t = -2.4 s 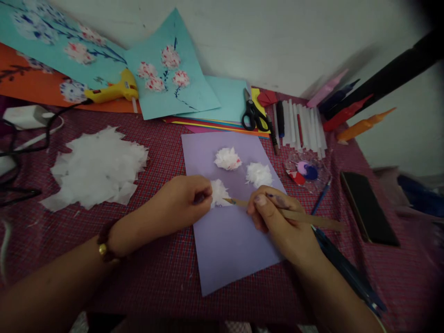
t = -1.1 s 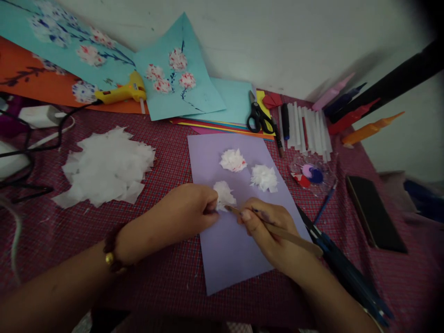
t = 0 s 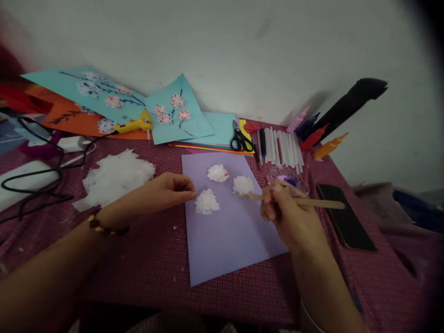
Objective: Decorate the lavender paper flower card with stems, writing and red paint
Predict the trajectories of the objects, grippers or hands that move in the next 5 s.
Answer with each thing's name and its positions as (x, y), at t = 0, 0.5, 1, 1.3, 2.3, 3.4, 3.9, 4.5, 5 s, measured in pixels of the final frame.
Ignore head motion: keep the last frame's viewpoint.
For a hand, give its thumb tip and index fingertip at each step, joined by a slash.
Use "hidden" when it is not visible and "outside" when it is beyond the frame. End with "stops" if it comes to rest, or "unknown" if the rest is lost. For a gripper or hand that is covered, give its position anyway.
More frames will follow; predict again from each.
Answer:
flat pointed wooden stick: (294, 201) (256, 215) (254, 217) (250, 221) (247, 223) (246, 217) (247, 219) (250, 222) (239, 229)
small white tissue paper piece: hidden hidden hidden hidden hidden hidden (163, 206) (209, 216) (206, 217)
left hand: (198, 197)/(191, 202) (200, 205)/(198, 209) (200, 210)/(198, 215) (204, 211)/(201, 215) (201, 217)/(194, 216) (135, 155)/(135, 158) (167, 203)/(166, 207) (203, 211)/(205, 214) (205, 206)/(205, 209)
right hand: (270, 181)/(266, 202) (232, 205)/(233, 221) (229, 209)/(232, 224) (225, 211)/(227, 225) (224, 211)/(228, 226) (227, 207)/(236, 227) (226, 205)/(227, 221) (228, 209)/(236, 227) (217, 217)/(223, 233)

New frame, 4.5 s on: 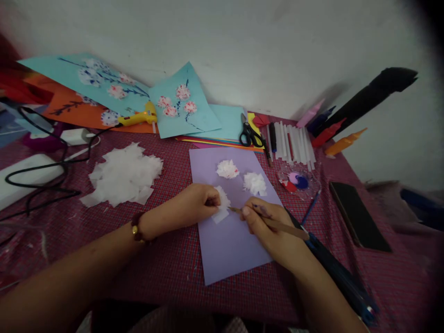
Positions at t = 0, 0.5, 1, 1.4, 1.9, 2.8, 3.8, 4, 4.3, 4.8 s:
flat pointed wooden stick: (268, 222) (256, 229) (228, 255) (228, 246) (240, 239) (262, 211) (271, 207) (269, 205) (264, 200) (269, 200)
left hand: (214, 209)/(216, 211) (216, 203)/(216, 206) (196, 240)/(205, 239) (197, 244)/(209, 235) (195, 231)/(205, 237) (211, 208)/(220, 198) (212, 210)/(225, 183) (211, 209)/(228, 187) (212, 208)/(225, 191) (224, 212)/(224, 200)
right hand: (243, 208)/(252, 227) (231, 216)/(238, 232) (219, 235)/(219, 249) (221, 234)/(220, 247) (227, 232)/(230, 246) (241, 199)/(240, 213) (256, 204)/(252, 217) (253, 200)/(251, 214) (251, 192)/(247, 206) (249, 190)/(247, 199)

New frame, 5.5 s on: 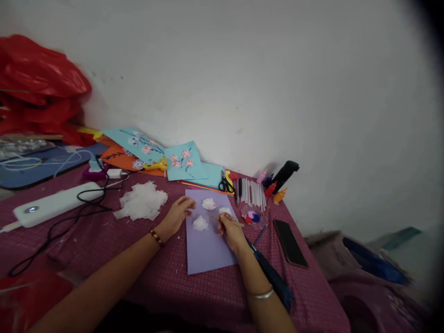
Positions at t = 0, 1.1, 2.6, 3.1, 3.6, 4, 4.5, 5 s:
flat pointed wooden stick: (230, 221) (225, 218) (217, 214) (207, 223) (235, 208) (223, 215) (214, 220) (211, 221)
lavender card with white paper flowers: (211, 228) (210, 226) (194, 236) (194, 236) (195, 229) (193, 227) (189, 230) (189, 230)
left hand: (196, 202)/(199, 208) (192, 275)/(202, 268) (185, 218)/(188, 221) (182, 209)/(191, 211) (186, 196)/(188, 197) (180, 192)/(185, 200) (176, 188)/(174, 205) (184, 198)/(178, 212)
right hand: (219, 213)/(218, 220) (225, 212)/(222, 217) (213, 213)/(210, 216) (202, 221)/(202, 230) (233, 206)/(230, 206) (221, 212)/(219, 212) (212, 217)/(208, 222) (209, 220)/(204, 222)

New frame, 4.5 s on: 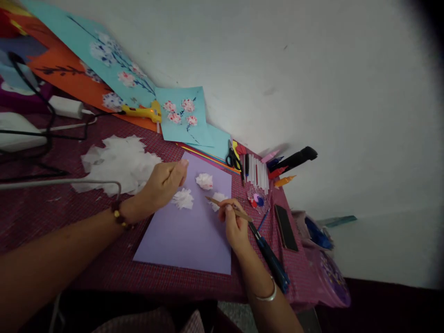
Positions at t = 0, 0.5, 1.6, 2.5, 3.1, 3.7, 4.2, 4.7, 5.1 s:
flat pointed wooden stick: (229, 208) (224, 207) (224, 252) (220, 212) (216, 237) (200, 264) (160, 303) (199, 278) (222, 264)
lavender card with white paper flowers: (193, 213) (193, 213) (193, 213) (193, 213) (184, 232) (179, 250) (176, 250) (176, 245) (175, 239)
left hand: (186, 161)/(179, 185) (197, 178)/(186, 196) (196, 173)/(185, 189) (200, 178)/(187, 193) (200, 177)/(189, 192) (176, 183)/(179, 187) (179, 178)/(180, 184) (178, 177)/(179, 183) (179, 176)/(180, 174)
right hand: (228, 205)/(219, 208) (221, 206)/(213, 206) (216, 249)/(214, 262) (216, 211)/(210, 209) (212, 231)/(205, 236) (201, 260)/(191, 266) (157, 324)/(163, 329) unknown

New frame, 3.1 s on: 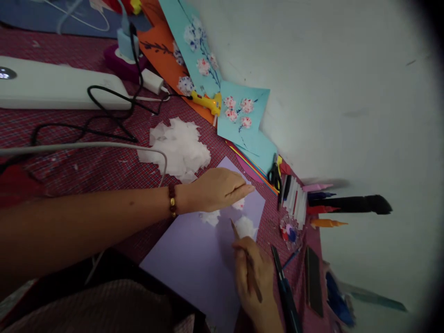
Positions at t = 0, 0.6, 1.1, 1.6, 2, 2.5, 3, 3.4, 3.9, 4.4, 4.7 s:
flat pointed wooden stick: (246, 260) (227, 287) (179, 309) (221, 302) (247, 297) (237, 289) (265, 289) (266, 290) (274, 295) (269, 251) (268, 224)
lavender card with white paper flowers: (212, 236) (198, 250) (196, 249) (197, 244) (196, 236) (196, 238) (195, 234) (195, 235) (220, 255) (217, 227) (233, 211)
left hand: (254, 189)/(233, 199) (219, 182)/(219, 187) (224, 179)/(220, 184) (223, 177)/(220, 183) (221, 175)/(221, 173) (227, 174)/(222, 171) (228, 173)/(225, 167) (227, 172)/(224, 166) (205, 260)/(229, 249) (197, 270)/(211, 264) (213, 252)/(221, 240)
right hand: (242, 251)/(233, 252) (229, 283)/(216, 283) outside unknown

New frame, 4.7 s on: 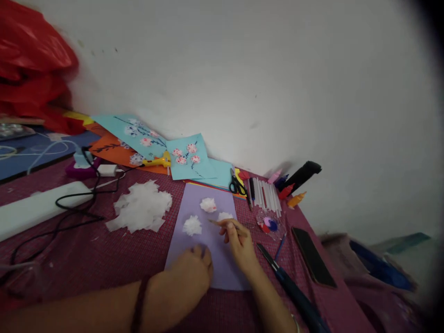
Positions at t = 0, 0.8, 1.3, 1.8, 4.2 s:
flat pointed wooden stick: (228, 228) (240, 225) (258, 217) (261, 215) (213, 165)
left hand: (204, 281)/(208, 265) (225, 295)/(223, 288) (223, 299)/(223, 289) (227, 289)/(225, 287) (134, 205)/(124, 223)
right hand: (228, 222)/(217, 226) (243, 220)/(236, 235) (262, 213)/(256, 218) (254, 214)/(251, 213) (213, 179)/(210, 181)

